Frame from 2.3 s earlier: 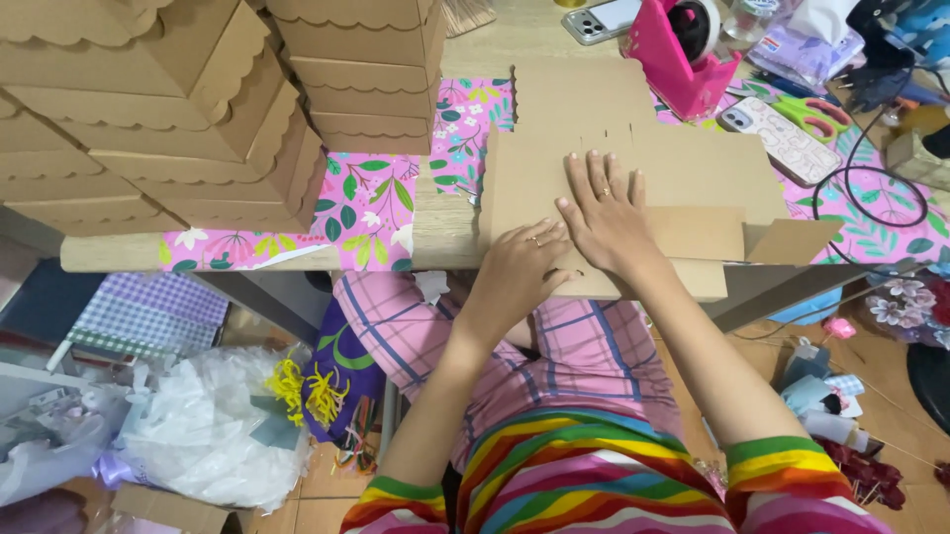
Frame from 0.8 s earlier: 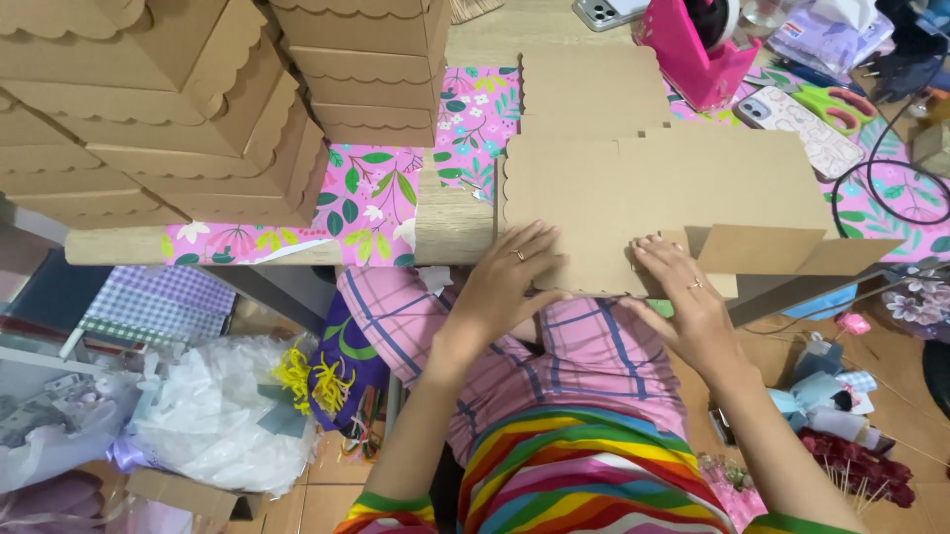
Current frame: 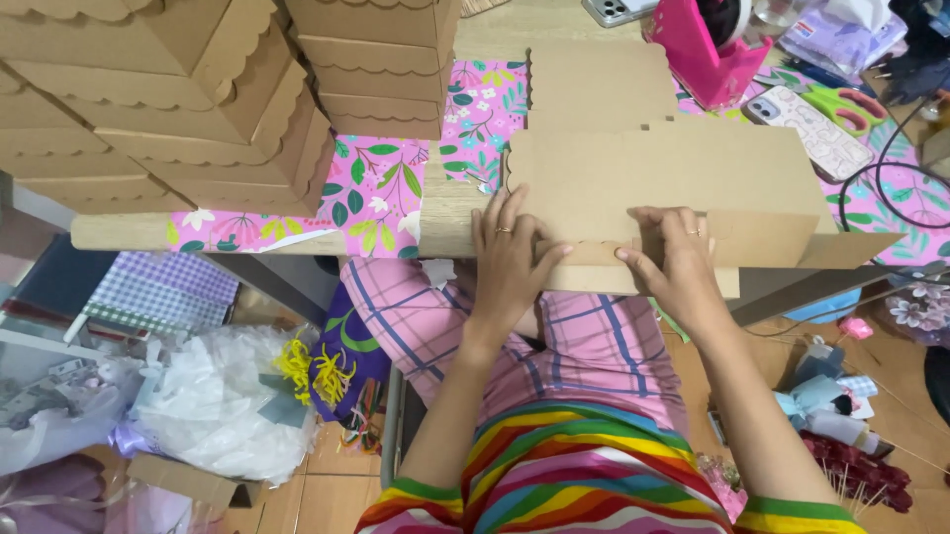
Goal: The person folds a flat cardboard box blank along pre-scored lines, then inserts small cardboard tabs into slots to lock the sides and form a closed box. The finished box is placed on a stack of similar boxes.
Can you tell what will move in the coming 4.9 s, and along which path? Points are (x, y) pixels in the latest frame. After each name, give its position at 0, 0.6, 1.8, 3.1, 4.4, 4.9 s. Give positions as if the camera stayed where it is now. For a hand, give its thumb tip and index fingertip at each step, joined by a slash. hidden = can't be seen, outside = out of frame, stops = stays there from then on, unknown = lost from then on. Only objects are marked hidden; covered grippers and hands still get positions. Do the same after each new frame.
brown scalloped cardboard box blank: (661, 200) (659, 201) (658, 198) (665, 214) stops
left hand: (572, 246)/(543, 237) (556, 245)/(555, 214) (538, 260)/(534, 218) (529, 259)/(532, 225) stops
right hand: (618, 255)/(637, 214) (561, 265)/(570, 185) (551, 262)/(557, 190) (534, 171)/(525, 137) (555, 170)/(562, 133) (553, 174)/(560, 157)

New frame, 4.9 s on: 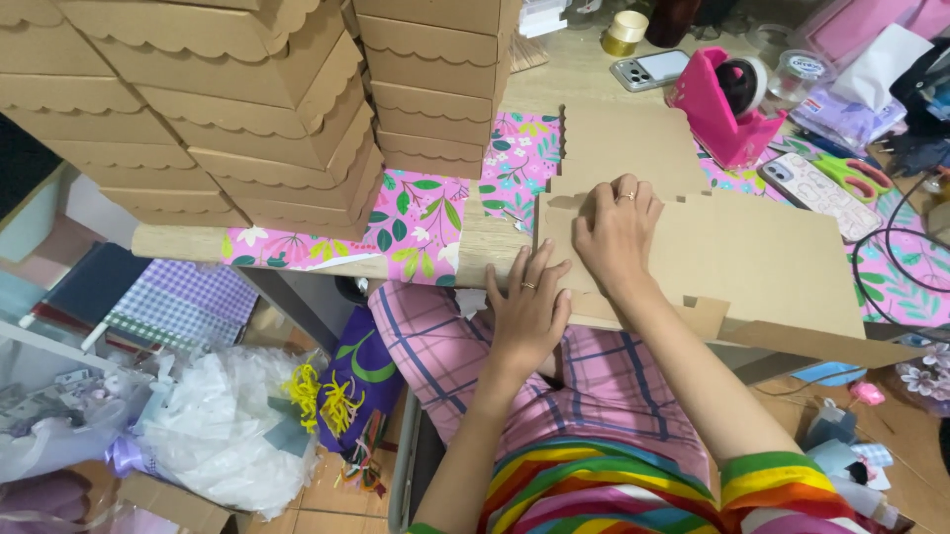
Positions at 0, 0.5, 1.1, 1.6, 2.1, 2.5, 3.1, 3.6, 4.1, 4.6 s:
brown scalloped cardboard box blank: (695, 267) (692, 271) (680, 259) (666, 264) (667, 266) (668, 269) (665, 264) (661, 273) (630, 292) (621, 294)
left hand: (564, 294)/(565, 268) (564, 292)/(564, 266) (560, 297)/(555, 270) (619, 261)/(620, 225) (625, 265)/(629, 232) (627, 269)/(625, 239) (623, 257)/(631, 227) (646, 278)/(640, 229) (602, 289)/(611, 238) (592, 284)/(630, 237)
right hand: (588, 220)/(595, 205) (583, 233)/(572, 208) (697, 224)/(687, 185) (661, 253)/(663, 200) (662, 253)/(666, 206) (667, 248)/(680, 205) (698, 270)/(652, 235) (710, 254)/(670, 219) (690, 255)/(684, 189) (681, 254)/(687, 206)

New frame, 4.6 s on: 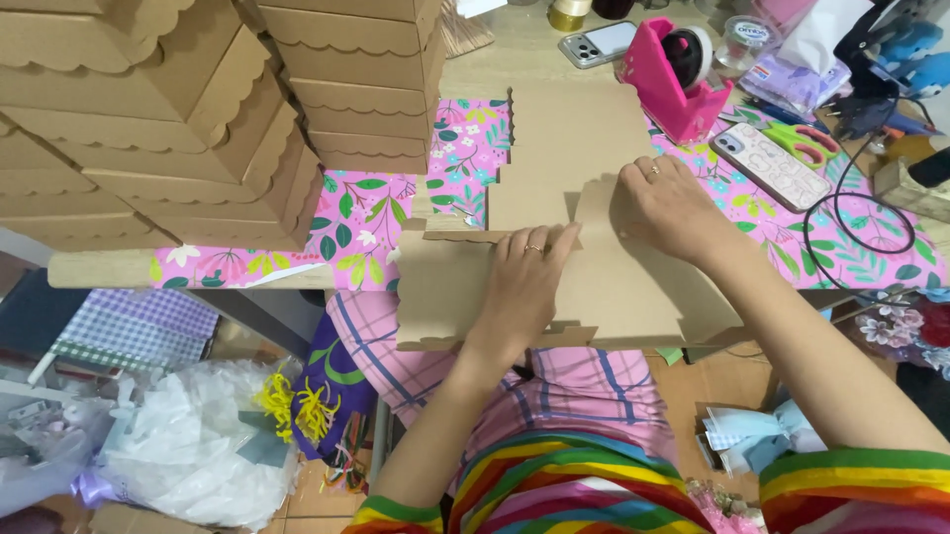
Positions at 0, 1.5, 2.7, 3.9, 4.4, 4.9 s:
left hand: (539, 276)/(572, 224) (593, 273)/(586, 237) (599, 280)/(593, 235) (610, 225)/(593, 166) (613, 214)/(628, 158) (681, 369)/(672, 361)
right hand: (630, 234)/(631, 186) (646, 272)/(643, 230) (719, 266)/(684, 227) (704, 293)/(702, 241) (753, 402)/(723, 334) (739, 328)/(734, 347)

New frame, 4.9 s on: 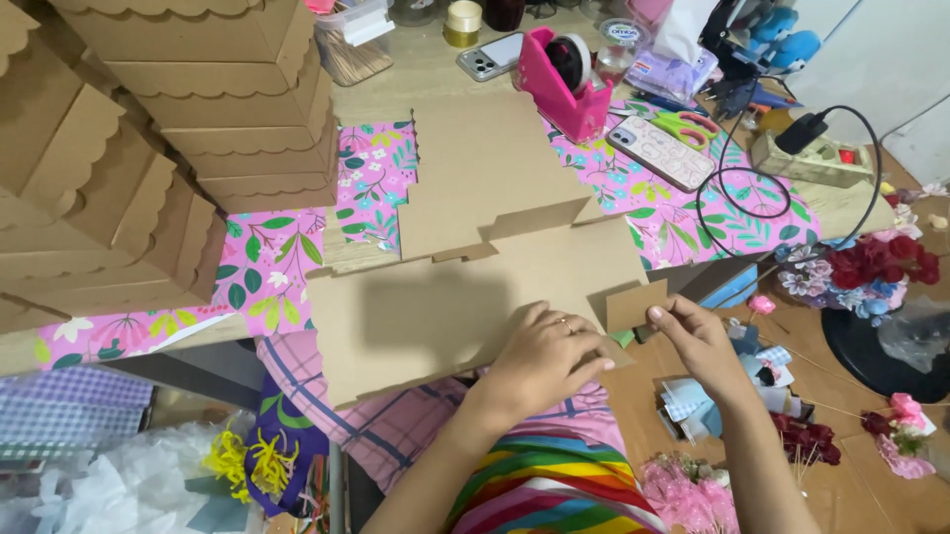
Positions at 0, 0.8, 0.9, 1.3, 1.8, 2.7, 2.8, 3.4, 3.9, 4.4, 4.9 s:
brown scalloped cardboard box blank: (482, 309) (469, 317) (469, 319) (470, 317) (472, 316) (470, 315) (470, 315) (474, 325) (478, 326) (531, 312) (567, 267)
left hand: (604, 361)/(597, 355) (602, 330)/(592, 319) (595, 322)/(592, 323) (595, 324)/(590, 319) (589, 312)/(597, 311) (596, 314)/(600, 317) (595, 314)/(601, 314) (605, 335)/(611, 317) (591, 322)/(592, 322) (650, 384)/(645, 383) (616, 389)/(620, 380)
right hand: (653, 311)/(653, 330) (633, 321)/(626, 292) (639, 320)/(641, 292) (630, 345)/(622, 358) (614, 336)/(615, 342) (612, 329)/(609, 334) (616, 327)/(613, 333) (615, 321)/(618, 333) (604, 310)/(629, 289) (721, 281)/(693, 267) (730, 299)/(708, 293)

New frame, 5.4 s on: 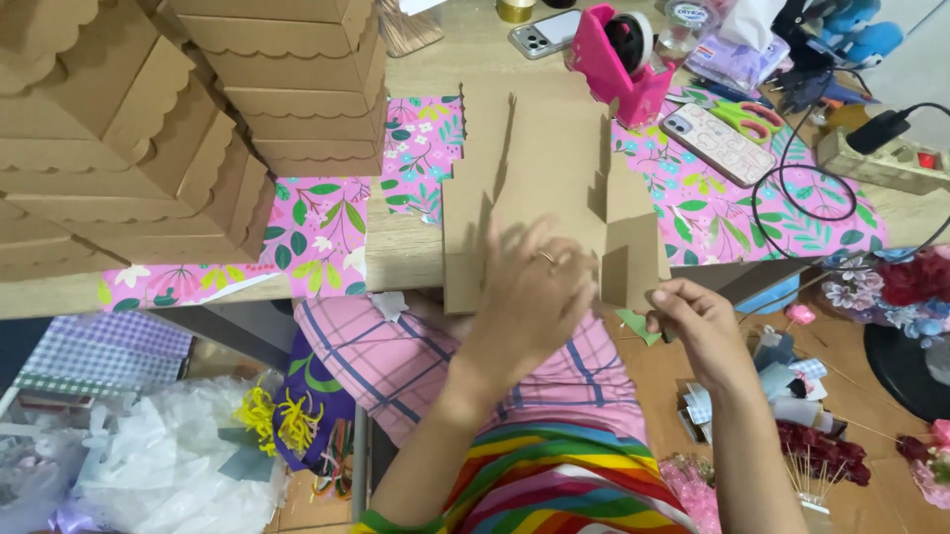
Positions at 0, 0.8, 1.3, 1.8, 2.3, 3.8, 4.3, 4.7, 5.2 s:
brown scalloped cardboard box blank: (552, 208) (537, 201) (540, 202) (540, 203) (534, 206) (586, 219) (585, 214) (601, 191) (603, 191)
left hand: (590, 283)/(590, 267) (563, 301)/(572, 282) (564, 299)/(577, 282) (562, 307)/(580, 288) (568, 314)/(578, 286) (539, 289)/(534, 281) (546, 293)/(564, 282) (555, 288)/(568, 280) (566, 282)/(576, 275)
right hand: (660, 295)/(654, 296) (605, 292)/(604, 297) (606, 294)/(608, 298) (595, 298)/(593, 303) (594, 293)/(592, 300) (715, 271)/(728, 247) (716, 234)/(713, 207) (719, 234)/(746, 200) (696, 224)/(714, 213)

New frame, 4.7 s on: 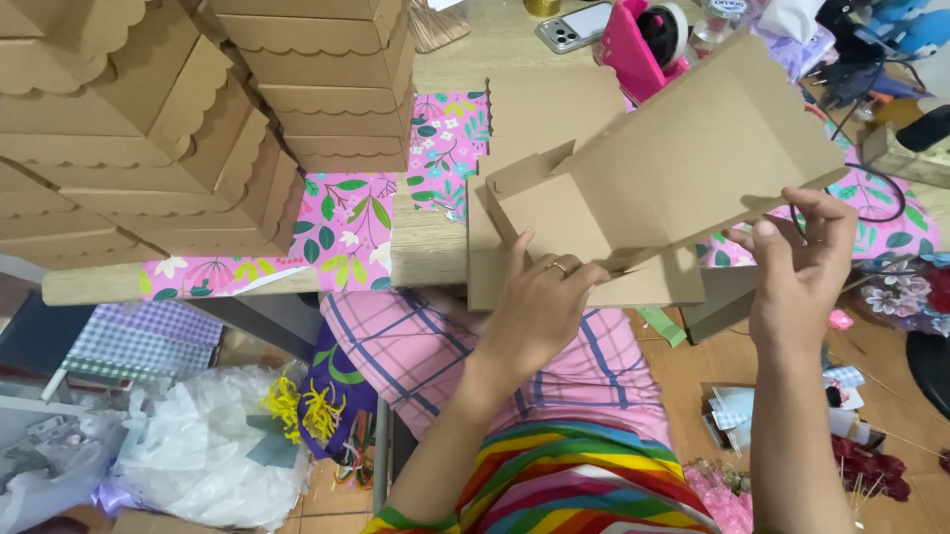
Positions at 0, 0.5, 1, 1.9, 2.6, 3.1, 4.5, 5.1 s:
brown scalloped cardboard box blank: (638, 185) (641, 185) (646, 168) (626, 186) (628, 180) (610, 174) (610, 178) (606, 183)
left hand: (588, 284)/(600, 276) (599, 278)/(608, 271) (610, 273)/(629, 247) (660, 244)/(634, 245) (623, 242)/(619, 244) (606, 238)/(605, 244) (615, 253)/(621, 257) (625, 262)/(629, 266)
right hand: (764, 232)/(796, 197) (738, 221)/(758, 210) (702, 202)/(725, 202) (691, 226)/(693, 223) (634, 261)/(627, 287) (629, 262)/(619, 275) (642, 265)/(637, 273) (640, 260)/(636, 270)

